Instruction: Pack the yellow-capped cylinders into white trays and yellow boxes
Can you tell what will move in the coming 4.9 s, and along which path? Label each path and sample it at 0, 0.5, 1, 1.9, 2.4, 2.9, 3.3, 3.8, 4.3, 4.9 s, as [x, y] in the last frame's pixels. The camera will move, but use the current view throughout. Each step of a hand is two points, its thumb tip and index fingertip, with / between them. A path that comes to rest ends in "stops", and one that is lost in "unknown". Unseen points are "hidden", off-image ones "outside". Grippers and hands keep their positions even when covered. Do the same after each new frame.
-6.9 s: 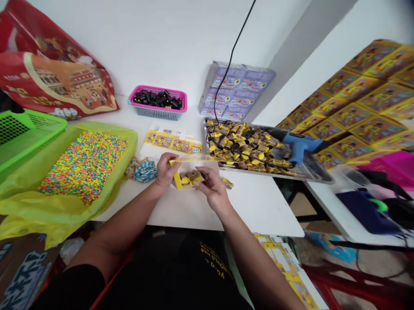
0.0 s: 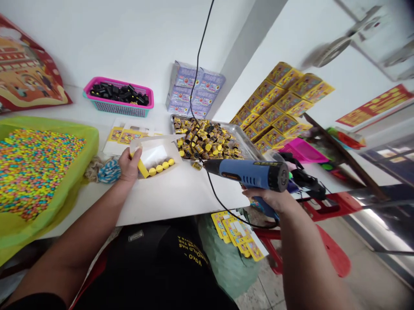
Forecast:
blue heat gun: [248, 173] [242, 174] [225, 130] [269, 139] [255, 137] [242, 136] [244, 145] stops
yellow-capped cylinder: [197, 165] [197, 165] [197, 165] [197, 165] [197, 165] [197, 165] [195, 167] [173, 169] hidden hidden
left hand: [140, 149]/[137, 154] [140, 150]/[138, 154] [141, 150]/[138, 153] [143, 152]/[140, 153] [150, 150]/[152, 148] [141, 153]/[141, 153] [142, 152]/[141, 152] [145, 151]/[144, 151] [143, 158]/[144, 152] [140, 153]/[144, 150]
right hand: [244, 191]/[245, 186] [241, 191]/[246, 181] [218, 148]/[225, 149] [256, 147]/[263, 147] unknown

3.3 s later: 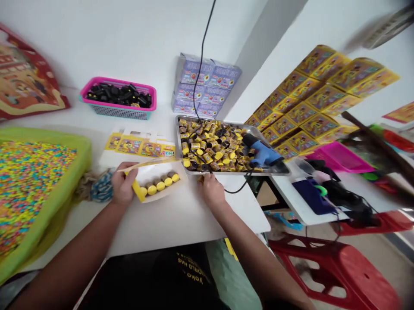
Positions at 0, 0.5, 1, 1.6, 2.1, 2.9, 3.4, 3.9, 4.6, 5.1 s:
yellow-capped cylinder: [201, 179] [171, 192] hidden hidden hidden hidden [131, 185] stops
yellow-capped cylinder: hidden hidden hidden hidden hidden hidden [202, 164] [201, 171] [144, 183] [149, 180]
left hand: [137, 168]/[137, 166] [139, 168]/[140, 165] [136, 177]/[139, 166] [133, 172]/[139, 164] [134, 172]/[140, 165] [137, 171]/[143, 167] [133, 168]/[138, 166] [134, 166]/[136, 168] [137, 169]/[139, 170] [138, 169]/[139, 170]
right hand: [201, 182]/[204, 179] [168, 198]/[173, 189] [141, 185]/[134, 176] [137, 185]/[134, 177] [133, 179]/[127, 172] [138, 180]/[134, 178] [201, 168]/[200, 164] [202, 170]/[204, 166] [149, 186]/[139, 180] [150, 185]/[148, 180]

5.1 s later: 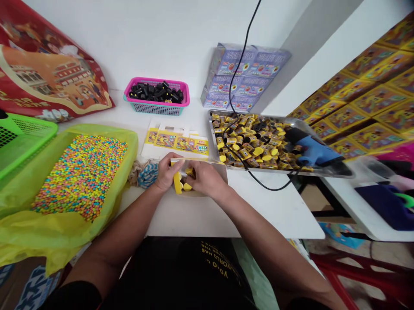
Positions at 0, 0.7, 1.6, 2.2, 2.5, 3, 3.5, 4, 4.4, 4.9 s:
yellow display box with white interior: [199, 176] [201, 176] [198, 174] [199, 178] [198, 175] [205, 183] [204, 182] [200, 175] stops
yellow-capped cylinder: [190, 172] [186, 171] [189, 181] stops
yellow-capped cylinder: hidden hidden hidden [226, 154] [239, 163] [198, 181] stops
left hand: [183, 161]/[181, 162] [183, 162]/[182, 161] [179, 158]/[175, 161] [181, 161]/[179, 162] [181, 159]/[177, 163] [190, 167]/[187, 168] [189, 166]/[187, 167] [181, 158]/[180, 158] stops
right hand: [189, 177]/[187, 172] [183, 175]/[182, 168] [245, 155]/[244, 161] [225, 161]/[224, 159] [236, 167]/[239, 161] [198, 181]/[190, 172] [197, 182]/[197, 181] [244, 155]/[241, 161] [237, 155]/[234, 153] [239, 156]/[239, 149]

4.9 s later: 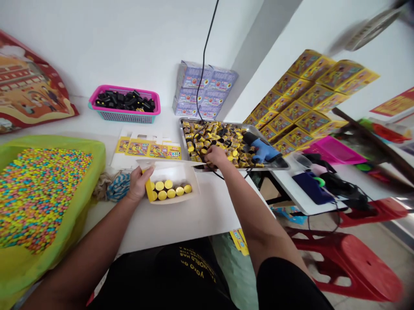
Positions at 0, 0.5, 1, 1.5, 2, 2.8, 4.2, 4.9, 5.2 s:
yellow-capped cylinder: hidden [180, 186] [178, 178] [172, 180] [163, 192] [162, 179] stops
yellow-capped cylinder: hidden [191, 186] [185, 177] [182, 180] hidden hidden hidden hidden hidden
right hand: [208, 159]/[208, 153] [178, 196]/[176, 182] [176, 183]/[178, 178] [175, 185]/[174, 178] [166, 196]/[156, 193] [158, 181]/[160, 176] [176, 184]/[174, 178] [215, 155]/[217, 151] [212, 162]/[215, 157]

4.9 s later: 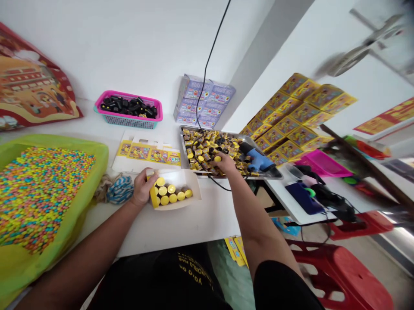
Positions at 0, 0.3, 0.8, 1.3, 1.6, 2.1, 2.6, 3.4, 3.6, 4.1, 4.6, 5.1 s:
yellow-capped cylinder: hidden hidden [218, 169] [170, 184] [170, 183] stops
yellow-capped cylinder: [218, 159] [215, 162] [233, 168] [180, 186] [178, 185] [183, 184] [185, 181] [199, 180] [190, 184] [184, 181] [181, 183] [179, 187]
right hand: [213, 163]/[215, 159] [210, 169]/[213, 165] [213, 172]/[216, 166] [176, 190]/[174, 182] [173, 188]/[171, 177] [177, 187]/[179, 183] [180, 184]/[184, 182] [187, 185]/[194, 187] [180, 185]/[184, 185] [179, 180]/[181, 176] [183, 185]/[178, 182] [189, 186]/[183, 190]

